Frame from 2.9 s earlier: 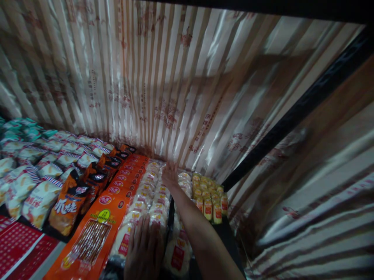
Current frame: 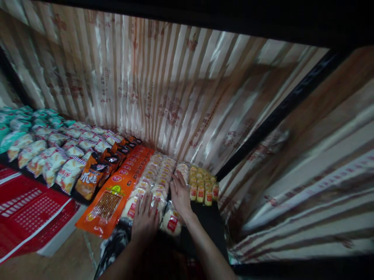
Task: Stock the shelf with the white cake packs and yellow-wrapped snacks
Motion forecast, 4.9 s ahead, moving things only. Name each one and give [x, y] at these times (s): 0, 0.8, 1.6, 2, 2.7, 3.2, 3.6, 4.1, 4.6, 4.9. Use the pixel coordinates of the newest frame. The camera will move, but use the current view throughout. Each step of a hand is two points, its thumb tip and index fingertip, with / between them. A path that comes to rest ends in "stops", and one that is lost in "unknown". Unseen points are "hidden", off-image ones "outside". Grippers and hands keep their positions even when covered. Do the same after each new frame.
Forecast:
left hand: [157, 212]/[158, 199] [179, 237]/[185, 220] [184, 231]/[187, 215] [181, 230]/[184, 216] [183, 230]/[184, 213] stops
right hand: [173, 182]/[170, 176] [190, 219]/[189, 207] [183, 202]/[183, 193] [182, 192]/[184, 185] [179, 182]/[182, 176] [182, 175]/[186, 170] [181, 174]/[184, 169] [181, 171]/[184, 167] [182, 168]/[186, 165] [181, 168]/[184, 165]

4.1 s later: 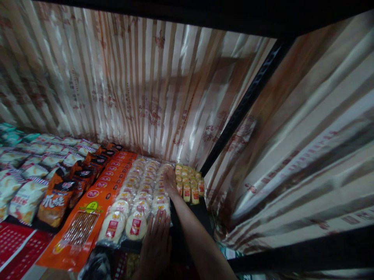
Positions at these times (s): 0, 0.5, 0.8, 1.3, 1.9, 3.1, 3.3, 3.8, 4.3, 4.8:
left hand: [168, 236]/[170, 218] [170, 235]/[171, 217] [169, 235]/[170, 218] [169, 234]/[170, 217] [168, 234]/[170, 217] [155, 232]/[153, 217] [153, 232]/[153, 218] [154, 231]/[152, 217] [152, 232]/[152, 217] [151, 232]/[151, 215]
right hand: [165, 172]/[169, 167] [165, 169]/[170, 165] [165, 169]/[169, 165] [162, 171]/[166, 165] [159, 173]/[161, 167] [146, 166]/[151, 160] [146, 167]/[150, 162] [135, 169]/[138, 162] [132, 171]/[133, 166] [141, 174]/[142, 166]

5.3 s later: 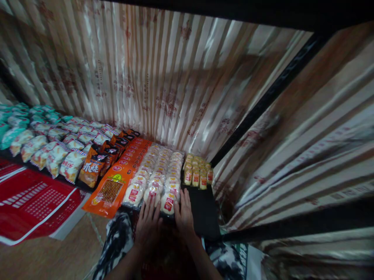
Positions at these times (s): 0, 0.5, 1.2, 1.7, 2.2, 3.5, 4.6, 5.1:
bunch of yellow-wrapped snacks: [198, 171] [198, 171] [199, 170] [200, 167] [198, 165] [195, 164] [195, 165] [195, 167]
left hand: [159, 216]/[161, 201] [167, 214]/[169, 199] [189, 191]/[195, 180] [196, 185]/[202, 177] [196, 181]/[203, 173] [195, 180]/[198, 168] [192, 185]/[198, 175] [193, 192]/[199, 181]
right hand: [176, 202]/[179, 191] [190, 192]/[196, 183] [202, 183]/[207, 179] [209, 179]/[213, 174] [205, 175]/[209, 171] [205, 167]/[205, 165] [206, 171]/[206, 168] [206, 178]/[206, 173]

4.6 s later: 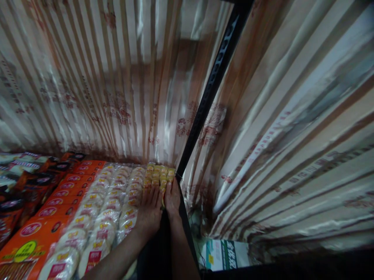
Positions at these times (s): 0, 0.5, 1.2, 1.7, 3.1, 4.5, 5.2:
left hand: [156, 209]/[162, 192] [158, 219]/[163, 202] [161, 220]/[163, 204] [162, 218]/[163, 203] [161, 225]/[164, 207] [160, 220]/[165, 203] [161, 227]/[164, 208]
right hand: [170, 183]/[172, 177] [173, 191]/[174, 183] [175, 188]/[175, 183] [174, 185]/[174, 179] [166, 203]/[169, 194] [167, 202]/[170, 196] [169, 205]/[167, 200]

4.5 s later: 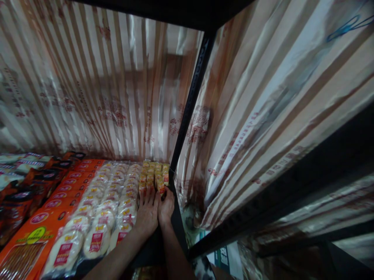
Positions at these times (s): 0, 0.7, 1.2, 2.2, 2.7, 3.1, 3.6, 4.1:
left hand: [155, 207]/[159, 193] [155, 213]/[158, 198] [152, 212]/[155, 195] [146, 193]/[147, 179] [146, 190]/[148, 184] [146, 187]/[149, 183] [148, 183]/[150, 179] [147, 182]/[147, 178]
right hand: [161, 193]/[164, 188] [162, 195]/[161, 191] [161, 195]/[157, 192] [159, 196]/[155, 194] [159, 196]/[156, 195] [160, 195]/[156, 192] [161, 195]/[158, 188] [159, 197]/[155, 188]

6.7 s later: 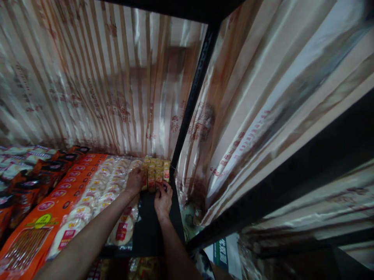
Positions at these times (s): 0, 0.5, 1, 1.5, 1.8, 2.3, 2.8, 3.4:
left hand: [142, 176]/[146, 171] [141, 180]/[142, 173] [147, 188]/[150, 186] [150, 193]/[156, 187] [149, 195]/[155, 187] [150, 196]/[156, 185] [151, 196]/[156, 185] [152, 202]/[155, 193]

